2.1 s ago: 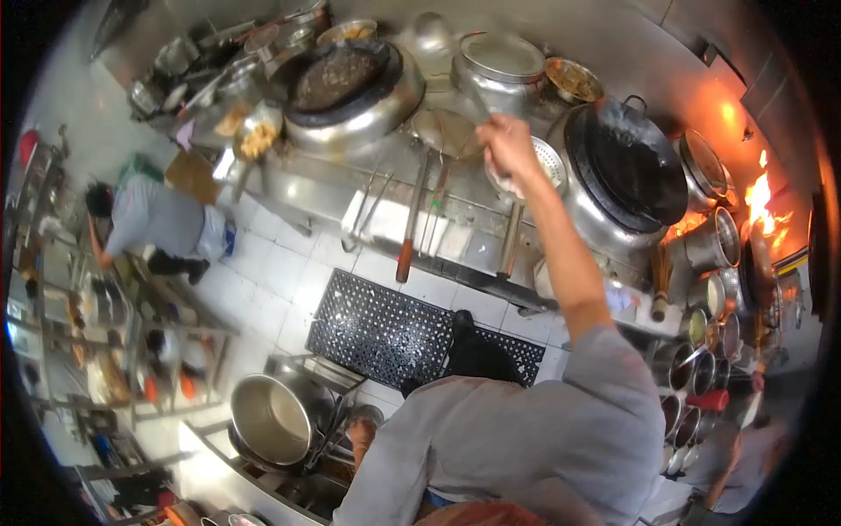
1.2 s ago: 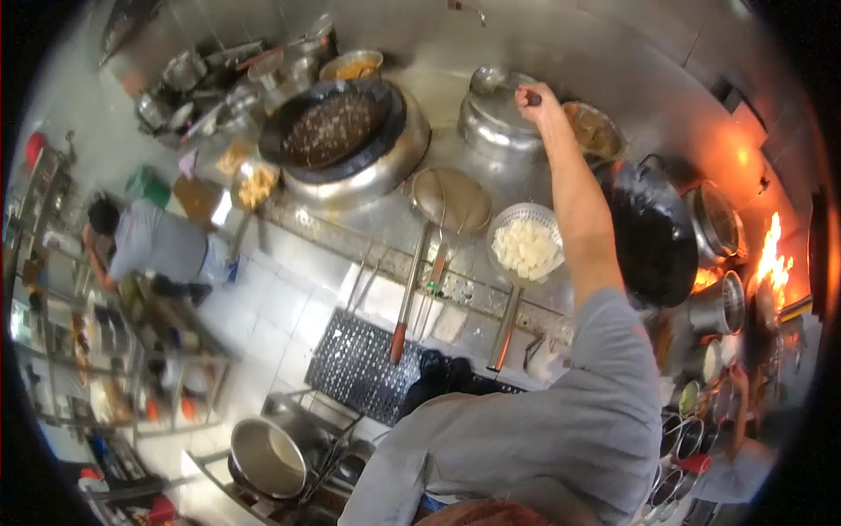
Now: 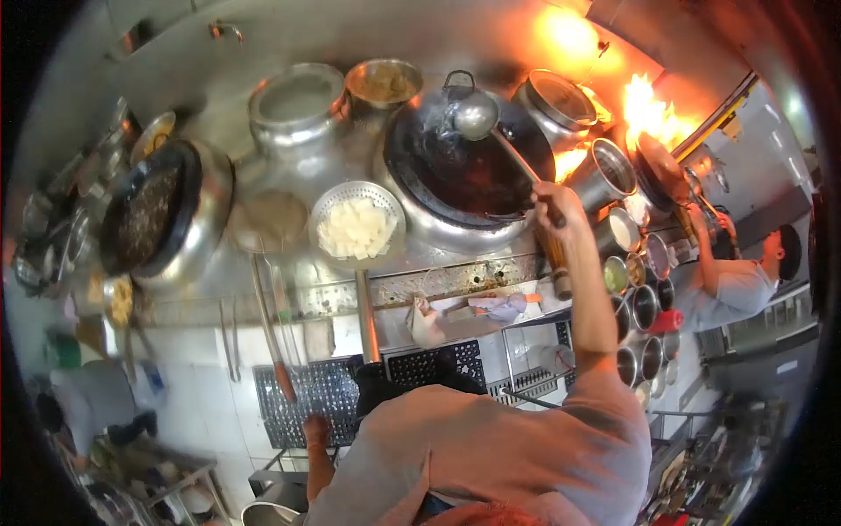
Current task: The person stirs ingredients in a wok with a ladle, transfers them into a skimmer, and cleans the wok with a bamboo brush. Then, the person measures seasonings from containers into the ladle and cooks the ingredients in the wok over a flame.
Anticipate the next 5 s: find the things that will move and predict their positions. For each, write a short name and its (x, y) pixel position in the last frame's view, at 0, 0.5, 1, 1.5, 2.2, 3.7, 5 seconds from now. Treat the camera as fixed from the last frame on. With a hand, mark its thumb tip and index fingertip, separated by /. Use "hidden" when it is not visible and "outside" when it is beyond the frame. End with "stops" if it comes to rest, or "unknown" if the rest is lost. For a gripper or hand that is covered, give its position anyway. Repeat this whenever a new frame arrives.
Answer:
long steel ladle: (497, 137) (585, 144) (549, 179) (529, 207) (536, 200) stops
perforated steel skimmer: (118, 302) (118, 302) (118, 302) (118, 302) (118, 302) (287, 247) (323, 198)
golden fried food pieces: (121, 302) (121, 302) (121, 302) (121, 302) (121, 302) (280, 249) (363, 227)
left hand: (327, 417)/(322, 420) (385, 452)/(383, 455) (361, 422)/(360, 421) (239, 433)/(246, 432) (140, 315)/(143, 319) (304, 364)/(303, 358) (323, 316)/(305, 303)
right hand: (540, 186)/(537, 190) (590, 257)/(589, 240) (548, 282)/(544, 280) (520, 276)/(521, 277) (518, 278)/(529, 270) (529, 286)/(530, 272) (532, 280)/(536, 265)

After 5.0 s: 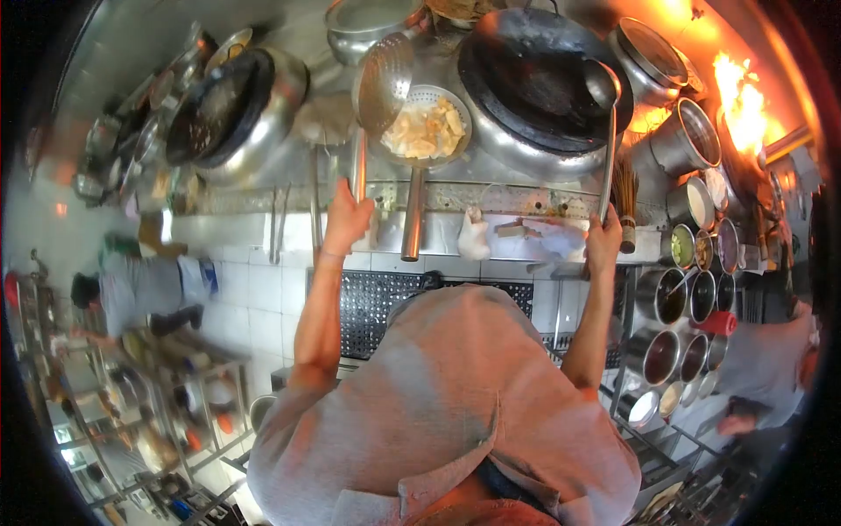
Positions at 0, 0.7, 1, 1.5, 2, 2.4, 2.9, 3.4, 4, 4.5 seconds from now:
long steel ladle: (612, 125) (396, 56) (424, 61) (443, 99) (581, 138) (726, 220) (701, 360) (671, 384) (662, 356) (673, 338)
perforated steel skimmer: (382, 87) (297, 56) (137, 176) (177, 191) stops
steel sauce spoon: (680, 284) (680, 284) (680, 284) (680, 284) (680, 284) (680, 284) (680, 284) (670, 278) (662, 264) (673, 273)
left hand: (367, 201)/(352, 188) (310, 171)/(298, 165) (209, 228)/(204, 230) (180, 221)/(181, 223) (190, 216)/(185, 221) (474, 192)/(475, 186) (682, 269)/(677, 266) (685, 272)/(682, 260) (663, 246)/(659, 249) (674, 248)/(668, 252)
right hand: (593, 215)/(601, 201) (464, 157)/(465, 127) (467, 198)/(472, 175) (449, 228)/(459, 204) (531, 250)/(535, 238) (627, 338)/(628, 322) (639, 413)/(642, 402) (622, 420)/(628, 411) (616, 394)/(622, 389) (626, 394)/(621, 386)

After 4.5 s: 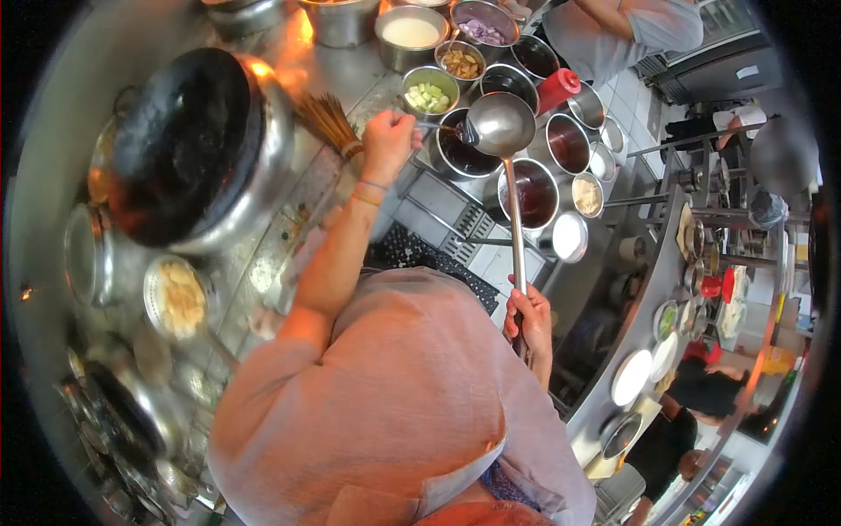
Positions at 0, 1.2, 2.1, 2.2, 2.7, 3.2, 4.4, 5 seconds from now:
long steel ladle: (511, 184) (211, 141) (198, 157) (190, 167) (200, 148) (198, 146) (458, 164) (513, 196)
steel sauce spoon: (444, 128) hidden hidden hidden hidden hidden (462, 150) (462, 150)
small steel seasoning spoon: hidden hidden hidden hidden hidden hidden (603, 135) (612, 196)
left hand: (411, 115)/(412, 124) (348, 244)/(333, 245) (218, 191)/(217, 201) (219, 191)/(218, 201) (215, 195)/(215, 205) (215, 198)/(215, 205) (448, 279)/(430, 242) (498, 292)/(483, 261)
right hand: (517, 289)/(508, 281) (314, 182)/(300, 166) (271, 188)/(279, 182) (269, 184)/(276, 180) (266, 187)/(274, 177) (286, 199)/(280, 176) (598, 136)/(599, 136) (618, 199)/(615, 195)

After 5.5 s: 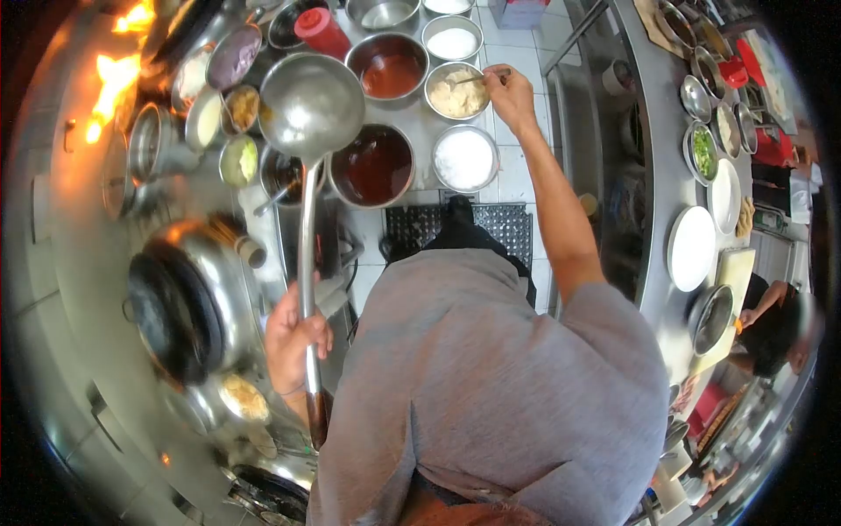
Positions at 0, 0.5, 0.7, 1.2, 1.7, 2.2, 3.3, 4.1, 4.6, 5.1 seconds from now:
long steel ladle: (309, 197) (311, 199) (312, 195) (322, 178) (324, 180) (375, 153) (429, 112) (531, 116) (472, 113) (433, 95)
small steel seasoning spoon: (468, 80) (469, 81) (467, 84) (471, 83) (489, 75) (478, 27) (525, 102) (528, 136) (534, 124) (493, 130)
left hand: (320, 321)/(315, 276) (321, 317)/(317, 273) (320, 313)/(316, 270) (320, 296)/(316, 255) (319, 291)/(319, 252) (360, 246)/(367, 215) (386, 242)/(384, 193) (488, 211)/(478, 175) (421, 232)/(416, 183) (390, 230)/(383, 179)
right hand: (489, 74)/(484, 74) (485, 79)/(482, 77) (485, 82)/(481, 79) (491, 84)/(487, 81) (510, 75)/(505, 72) (515, 29)/(506, 27) (532, 134)/(520, 131) (554, 167)/(539, 157) (562, 156)/(546, 148) (521, 154)/(509, 147)

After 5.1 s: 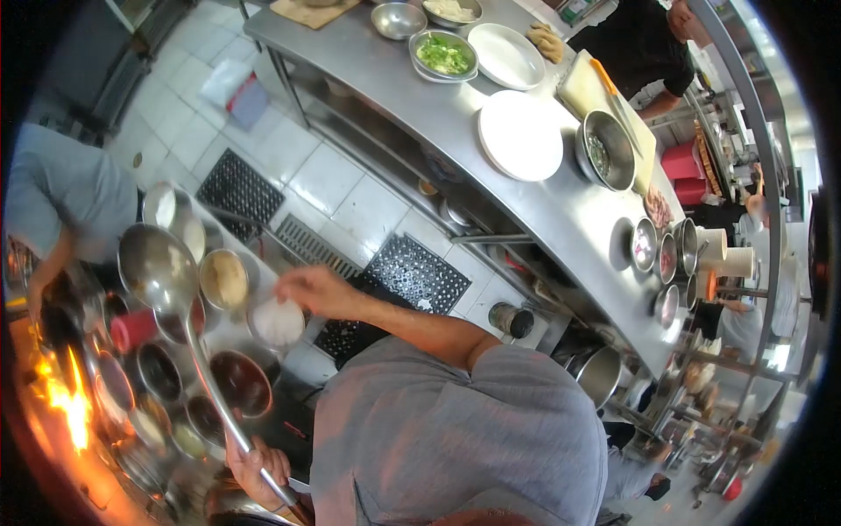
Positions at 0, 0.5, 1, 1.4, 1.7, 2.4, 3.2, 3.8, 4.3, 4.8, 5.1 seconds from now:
long steel ladle: (193, 342) (197, 335) (196, 397) (213, 403) (208, 395) (197, 379) (180, 364) (211, 509) outside outside outside
small steel seasoning spoon: (256, 292) (265, 268) (250, 247) (186, 238) (197, 223) (157, 214) (149, 204) (244, 348) hidden hidden hidden
left hand: (253, 451)/(233, 411) (252, 444)/(231, 404) (257, 462)/(237, 431) (278, 461)/(253, 433) (269, 446)/(247, 420) (252, 432)/(233, 403) (226, 406)/(211, 379) (269, 521)/(248, 507) (285, 519)/(280, 511) (299, 395)/(303, 389) (289, 385)/(293, 380)
right hand: (284, 290)/(275, 292) (290, 268)/(283, 270) (278, 216)/(272, 221) (188, 222)/(189, 218) (201, 201)/(201, 201) (158, 200)/(159, 197) (168, 164)/(165, 167) (219, 339)/(197, 313) outside outside outside

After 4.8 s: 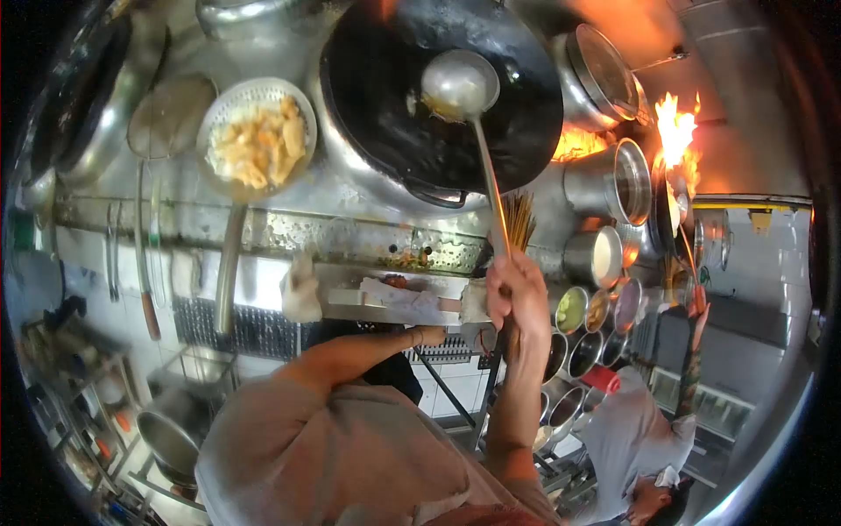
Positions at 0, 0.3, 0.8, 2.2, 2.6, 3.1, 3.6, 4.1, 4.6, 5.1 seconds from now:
long steel ladle: (481, 142) (494, 141) (508, 133) (490, 143) (507, 147) (477, 141) (501, 136) (498, 254) (538, 258) (551, 438)
left hand: (440, 338)/(437, 342) (448, 329)/(445, 332) (449, 319)/(445, 321) (434, 332)/(431, 332) (431, 360)/(427, 352) (412, 392)/(415, 386) (407, 415)/(423, 399) (418, 428)/(436, 413) (491, 437)/(497, 427) (610, 374)/(611, 365)
right hand: (499, 258)/(492, 240) (498, 256)/(492, 238) (525, 235)/(518, 221) (506, 257)/(497, 242) (486, 250)/(485, 233) (487, 265)/(484, 243) (481, 245)/(484, 224) (482, 293)/(501, 272) (482, 353)/(490, 331) (475, 468)/(482, 458)

